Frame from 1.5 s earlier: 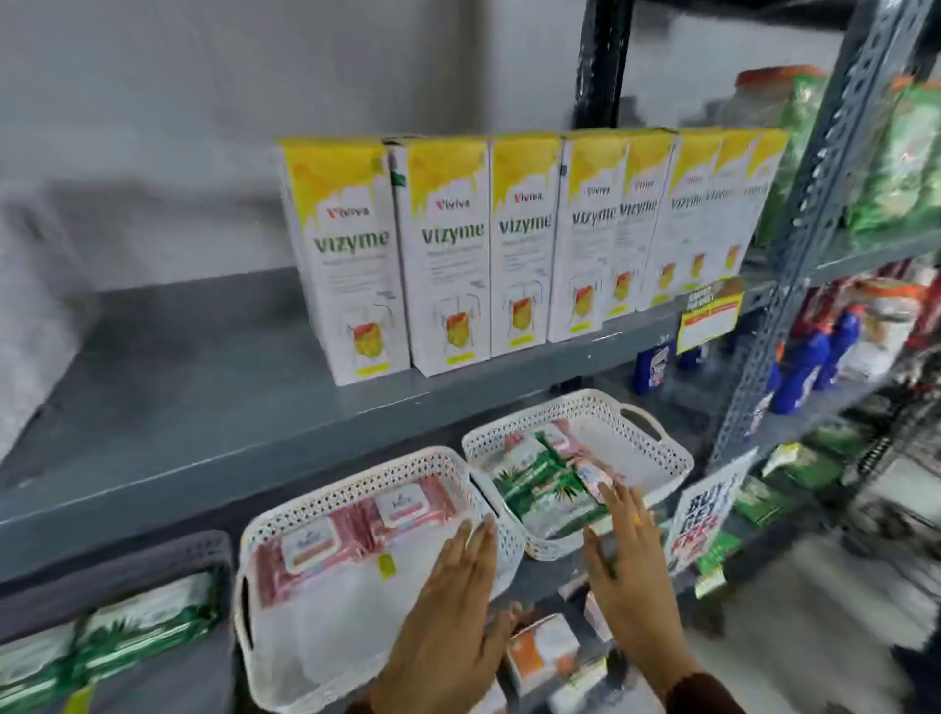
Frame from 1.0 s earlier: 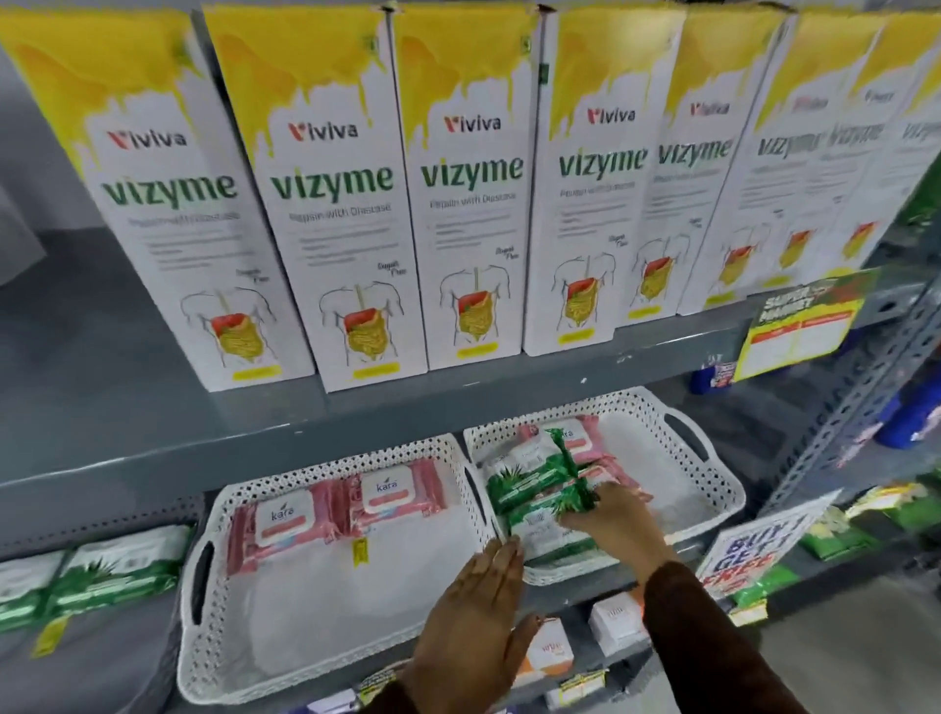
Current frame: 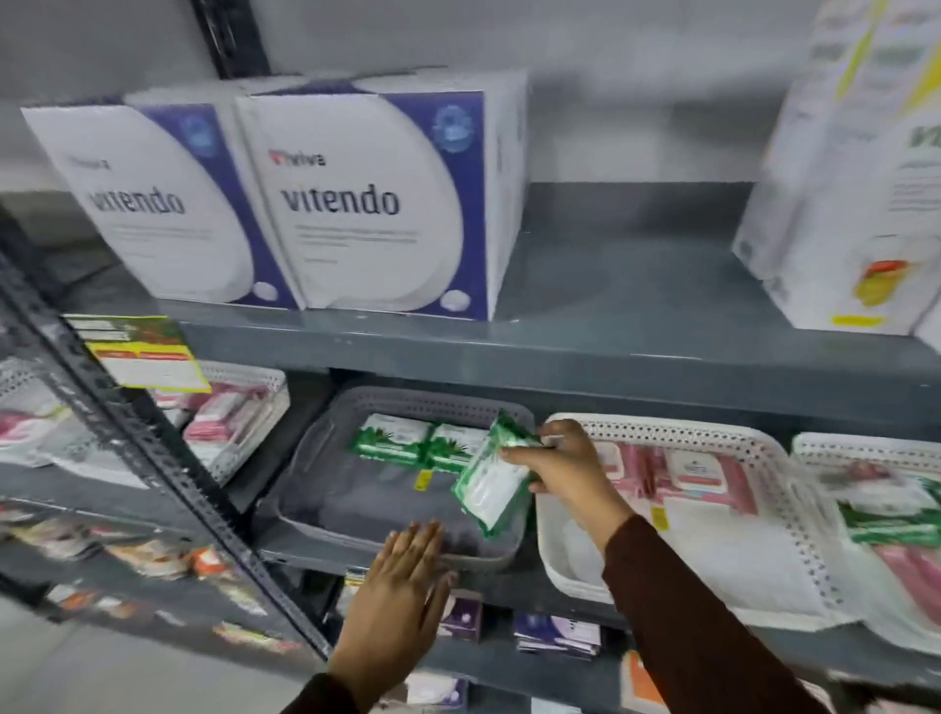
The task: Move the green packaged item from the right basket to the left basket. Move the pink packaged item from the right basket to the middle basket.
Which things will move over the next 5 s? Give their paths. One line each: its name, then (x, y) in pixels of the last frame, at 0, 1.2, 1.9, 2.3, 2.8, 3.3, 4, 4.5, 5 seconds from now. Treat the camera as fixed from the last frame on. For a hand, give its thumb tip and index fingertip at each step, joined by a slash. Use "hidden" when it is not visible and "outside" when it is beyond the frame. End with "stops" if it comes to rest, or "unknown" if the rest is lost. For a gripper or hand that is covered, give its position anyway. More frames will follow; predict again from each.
green wipes pack: (496, 476) (453, 512) stops
green wipes pack: (890, 509) (870, 514) (899, 453) (613, 437) (386, 457) (373, 458) stops
pink Kara wipes pack: (916, 576) (916, 576) (916, 576) (916, 576) (916, 576) (916, 576) (915, 580) (907, 577) (869, 469)
left hand: (446, 576)/(438, 544) (785, 625)/(753, 564) (703, 587)/(670, 533) (497, 549)/(472, 504) (390, 559)/(384, 521) (488, 561)/(480, 512) (867, 643)/(827, 588) (878, 641)/(836, 565) (765, 587)/(708, 517)
right hand: (501, 455)/(534, 434) (894, 524)/(917, 507) (925, 449)/(938, 464) (636, 449)/(660, 414) (405, 466)/(411, 444) (494, 447)/(497, 425) (937, 539)/outside (914, 539)/outside (896, 516)/outside

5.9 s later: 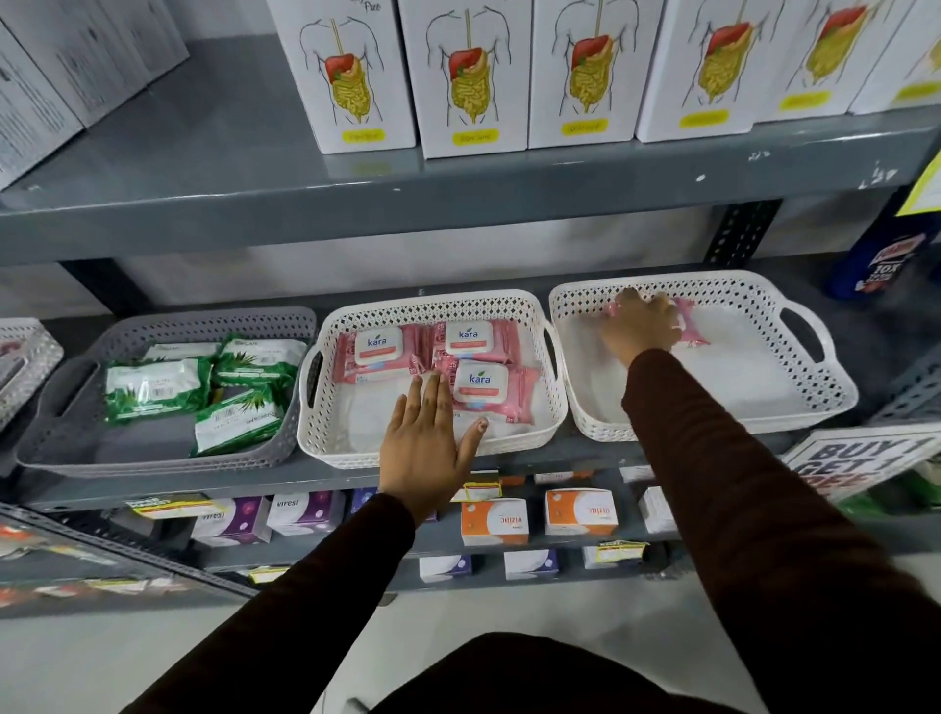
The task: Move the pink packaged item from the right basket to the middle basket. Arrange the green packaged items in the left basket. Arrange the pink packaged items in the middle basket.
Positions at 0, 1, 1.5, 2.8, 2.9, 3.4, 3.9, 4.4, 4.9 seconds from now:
green wipes pack: (238, 421) (238, 421) (238, 421) (213, 421) (219, 418) (244, 411) (247, 405) (246, 406) (239, 405)
green wipes pack: (156, 389) (156, 389) (156, 389) (114, 392) (133, 393) (146, 407) (159, 408) (155, 410) (164, 406)
pink Kara wipes pack: (657, 322) (472, 322) (380, 399) (369, 399) stops
left hand: (478, 419)/(438, 376) (381, 453)/(356, 401) (350, 442)/(352, 407) (112, 350)/(175, 414) (113, 359)/(187, 408) (126, 391)/(134, 393) (144, 428)/(157, 380) (165, 358)/(167, 331) (176, 361)/(178, 339)
right hand: (604, 317)/(623, 311) (446, 335)/(478, 296) (365, 405)/(372, 371) (168, 433)/(204, 409) (182, 433)/(211, 406) (258, 415)/(218, 403) (209, 420)/(211, 385) (208, 368)/(237, 335) (202, 372)/(234, 340)

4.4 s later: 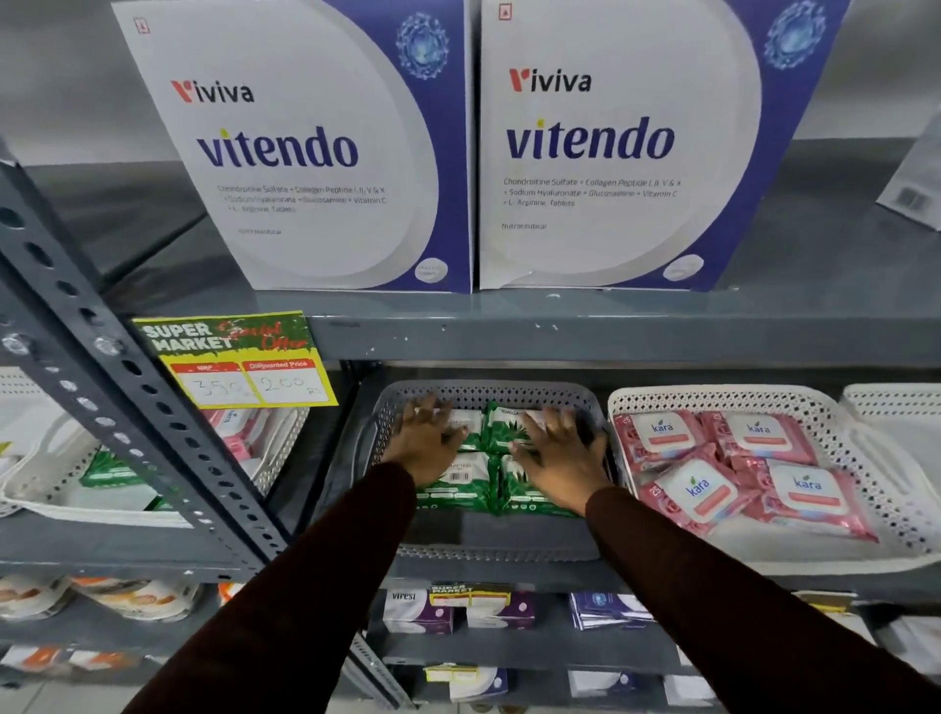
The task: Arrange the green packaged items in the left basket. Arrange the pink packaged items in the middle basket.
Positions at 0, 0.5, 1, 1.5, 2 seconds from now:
pink Kara wipes pack: (809, 496) (809, 496) (809, 496) (817, 494) (770, 497)
left hand: (464, 428)/(449, 398) (458, 430)/(447, 405) (716, 474)/(717, 487) (711, 488)/(711, 475) (706, 489)/(720, 464)
right hand: (516, 443)/(525, 409) (503, 446)/(514, 413) (733, 473)/(720, 464) (774, 486)/(754, 486) (802, 495)/(781, 472)

